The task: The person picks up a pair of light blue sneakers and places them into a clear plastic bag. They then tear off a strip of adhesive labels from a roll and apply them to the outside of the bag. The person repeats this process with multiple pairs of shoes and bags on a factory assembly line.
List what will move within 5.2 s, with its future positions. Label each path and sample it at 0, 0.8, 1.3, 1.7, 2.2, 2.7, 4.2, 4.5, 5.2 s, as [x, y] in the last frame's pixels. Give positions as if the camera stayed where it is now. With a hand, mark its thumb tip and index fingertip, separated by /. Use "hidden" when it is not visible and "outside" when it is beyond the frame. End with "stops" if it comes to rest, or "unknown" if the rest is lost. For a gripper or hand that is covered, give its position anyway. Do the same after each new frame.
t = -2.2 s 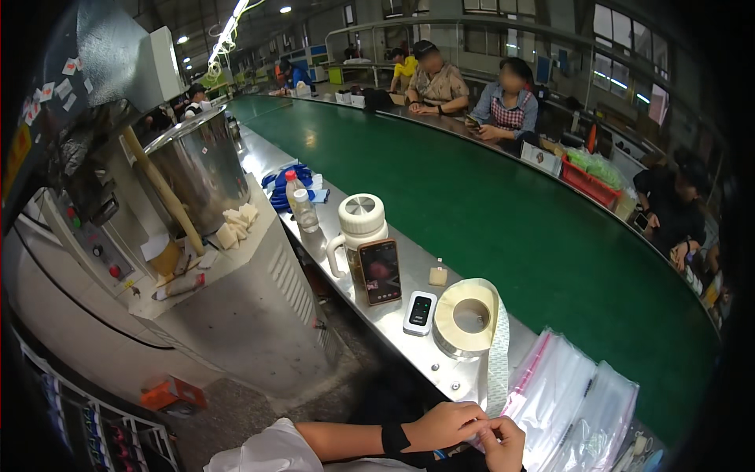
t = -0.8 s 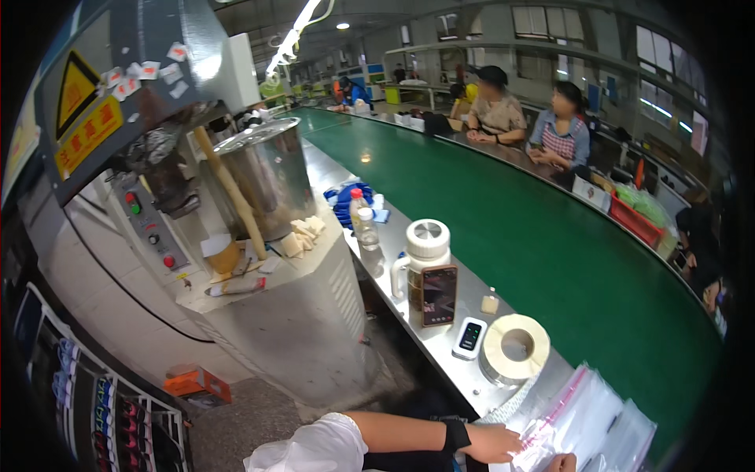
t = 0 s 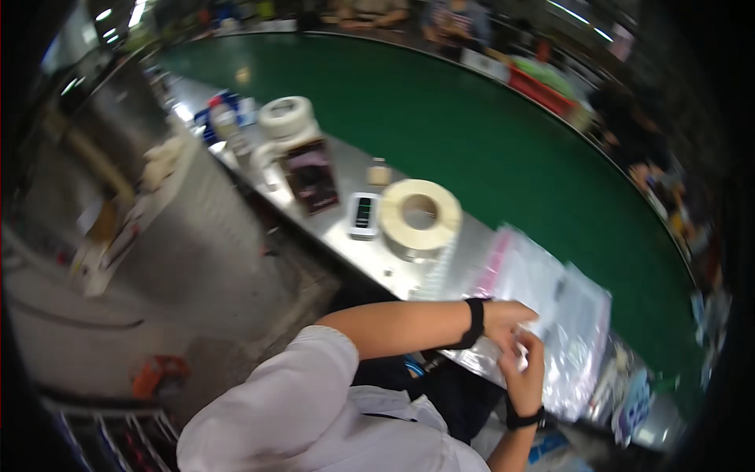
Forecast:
clear plastic bag: [514, 295] [572, 337] [574, 335] [574, 335] [574, 335] [574, 335] [574, 335] [574, 335] hidden
clear plastic bag: hidden [506, 301] [506, 301] [506, 301] [506, 301] [506, 301] [506, 298] [504, 296] [568, 314]
small white label: hidden hidden hidden hidden hidden [425, 343] [518, 317] [522, 329] [554, 341]
left hand: [533, 339]/[532, 324] [408, 321]/[419, 325] [422, 335]/[424, 340] [417, 268]/[426, 269] [427, 357]/[426, 344] [419, 329]/[414, 329] [518, 318]/[508, 325] [533, 331]/[527, 328] [376, 312]/[384, 317]
right hand: [500, 361]/[523, 337] [578, 396]/[574, 397] [468, 373]/[466, 365] [465, 347]/[468, 353] [426, 357]/[433, 360] [431, 365]/[441, 369] [543, 337]/[537, 334] [527, 335]/[528, 326] [581, 355]/[577, 353]

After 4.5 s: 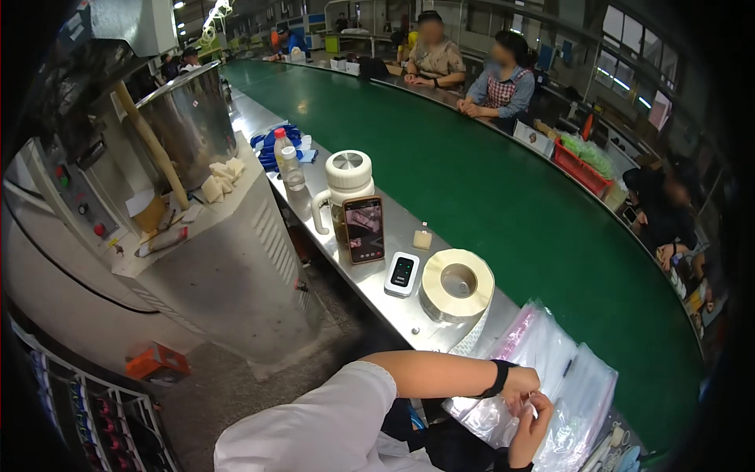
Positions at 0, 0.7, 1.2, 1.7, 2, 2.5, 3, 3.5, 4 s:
clear plastic bag: [517, 368] [573, 392] [573, 409] stops
small white label: [527, 401] [555, 416] hidden hidden hidden hidden hidden hidden hidden
small white label: hidden hidden hidden hidden hidden hidden [432, 408] [443, 373] [458, 432]
left hand: [537, 405]/[532, 401] [395, 363]/[402, 369] [419, 400]/[418, 401] [450, 341]/[456, 347] [438, 336]/[441, 333] [432, 404]/[432, 400] [439, 414]/[440, 408] [443, 374]/[443, 372] [455, 427]/[474, 407]
right hand: [531, 406]/[533, 398] [578, 431]/[575, 429] [539, 456]/[551, 447] [464, 421]/[465, 425] [448, 447]/[452, 448] [435, 414]/[439, 413] [440, 414]/[448, 416] [437, 435]/[440, 430] [491, 409]/[510, 405]

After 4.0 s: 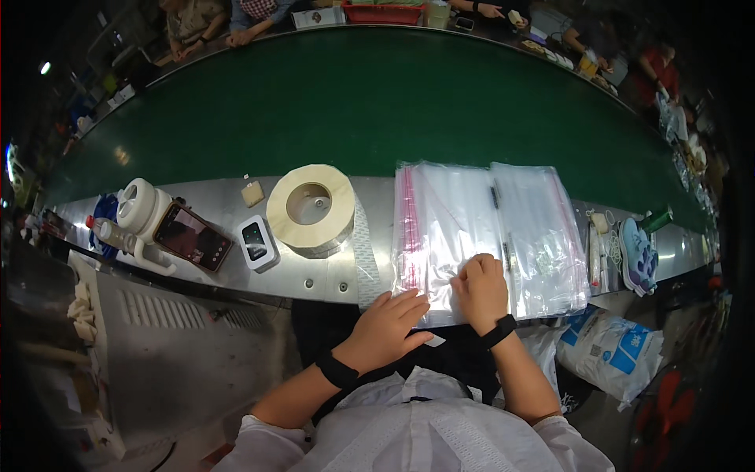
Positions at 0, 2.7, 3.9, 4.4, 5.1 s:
clear plastic bag: [448, 240] [521, 225] [536, 237] stops
small white label: [434, 341] [497, 242] hidden hidden hidden
small white label: hidden hidden hidden [398, 319] [438, 341]
left hand: [427, 338]/[428, 306] [399, 283]/[400, 267] [388, 313]/[387, 303] [391, 312]/[388, 309] [436, 333]/[429, 303]
right hand: [450, 289]/[465, 273] [551, 255]/[543, 258] [406, 343]/[410, 343] [404, 326]/[410, 326] [462, 285]/[472, 283]

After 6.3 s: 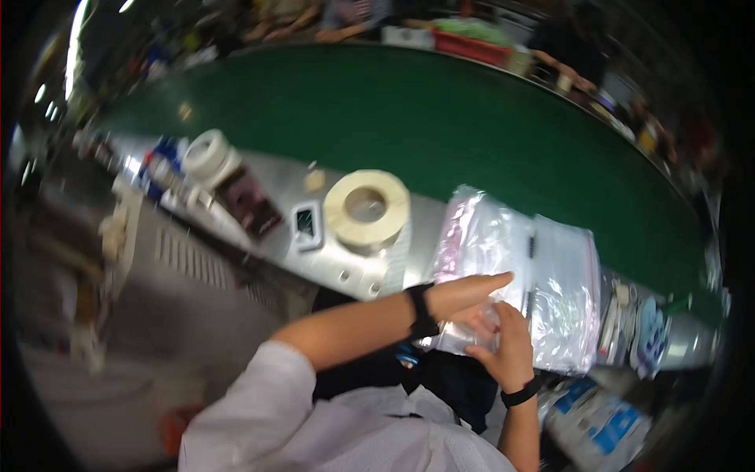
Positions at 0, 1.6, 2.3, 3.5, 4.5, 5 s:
clear plastic bag: [481, 262] [472, 274] [472, 274] [494, 262] [558, 287] [558, 287]
small white label: hidden hidden [401, 347] [468, 323] [447, 300] [455, 339]
left hand: [504, 276]/[502, 299] [378, 248]/[384, 244] [395, 336]/[397, 333] [457, 334]/[459, 319] [438, 287]/[446, 290] [448, 334]/[444, 292]
right hand: [476, 340]/[497, 307] [455, 340]/[464, 348] [410, 353]/[420, 352] [510, 303]/[508, 308] [467, 338]/[474, 319] [463, 310]/[481, 302]

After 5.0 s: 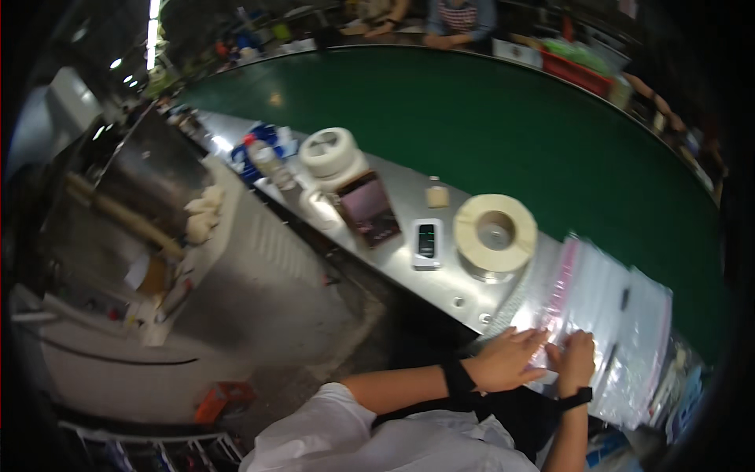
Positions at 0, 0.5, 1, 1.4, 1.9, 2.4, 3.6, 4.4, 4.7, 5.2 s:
clear plastic bag: [580, 307] [573, 305] [572, 309] [572, 311] [573, 316] [625, 328] [636, 348] stops
small white label: [543, 379] [578, 352] [585, 328] [590, 333] [595, 339] [601, 346] hidden hidden hidden hidden
left hand: [538, 372]/[544, 331] [574, 342]/[558, 327] [585, 322]/[577, 334] [605, 308]/[593, 318] [542, 344]/[543, 364] [544, 349]/[541, 330] [504, 375]/[507, 380] [507, 392]/[511, 378] [517, 398]/[520, 383] [504, 385]/[507, 380]
right hand: [552, 350]/[569, 345] [573, 342]/[575, 342] [609, 334]/[602, 344] [556, 386]/[587, 346] [565, 380]/[574, 353] [635, 363]/[631, 361] [510, 385]/[513, 384] [516, 397]/[521, 397] [517, 387]/[521, 386] [506, 392]/[510, 391]

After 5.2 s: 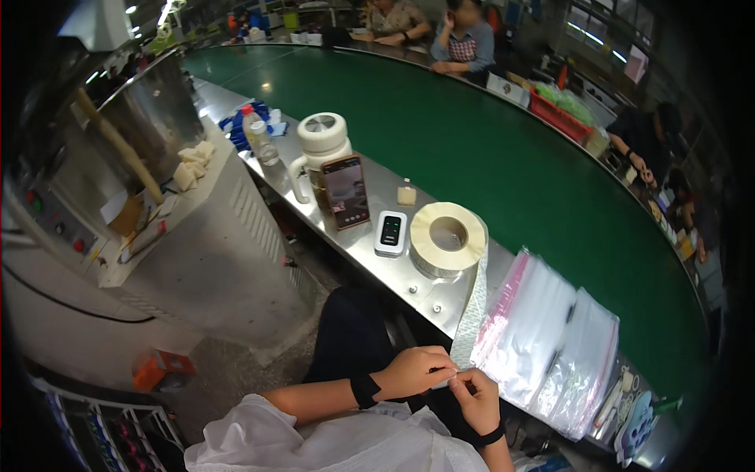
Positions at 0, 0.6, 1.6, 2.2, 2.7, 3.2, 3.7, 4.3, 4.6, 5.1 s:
clear plastic bag: [521, 328] [521, 328] [524, 324] [523, 322] [522, 315] [525, 320] [572, 364] [585, 370] stops
small white label: [448, 375] [433, 335] [469, 384] [526, 333] [525, 335] [524, 338] hidden hidden hidden hidden
left hand: [451, 373]/[453, 370] [430, 333]/[433, 332] [466, 380]/[475, 360] [528, 322]/[530, 330] [549, 319]/[544, 343] [481, 355]/[484, 361] [401, 315]/[407, 314] [443, 349]/[433, 358] [441, 286]/[444, 294] [440, 362]/[449, 334]
right hand: [452, 382]/[455, 382] [442, 392]/[444, 393] [493, 348]/[505, 354] [540, 356]/[533, 361] [507, 380]/[532, 352] [514, 358]/[511, 358] [571, 426]/[574, 430] [458, 359]/[459, 362] [466, 359]/[472, 369] [464, 374]/[465, 375]

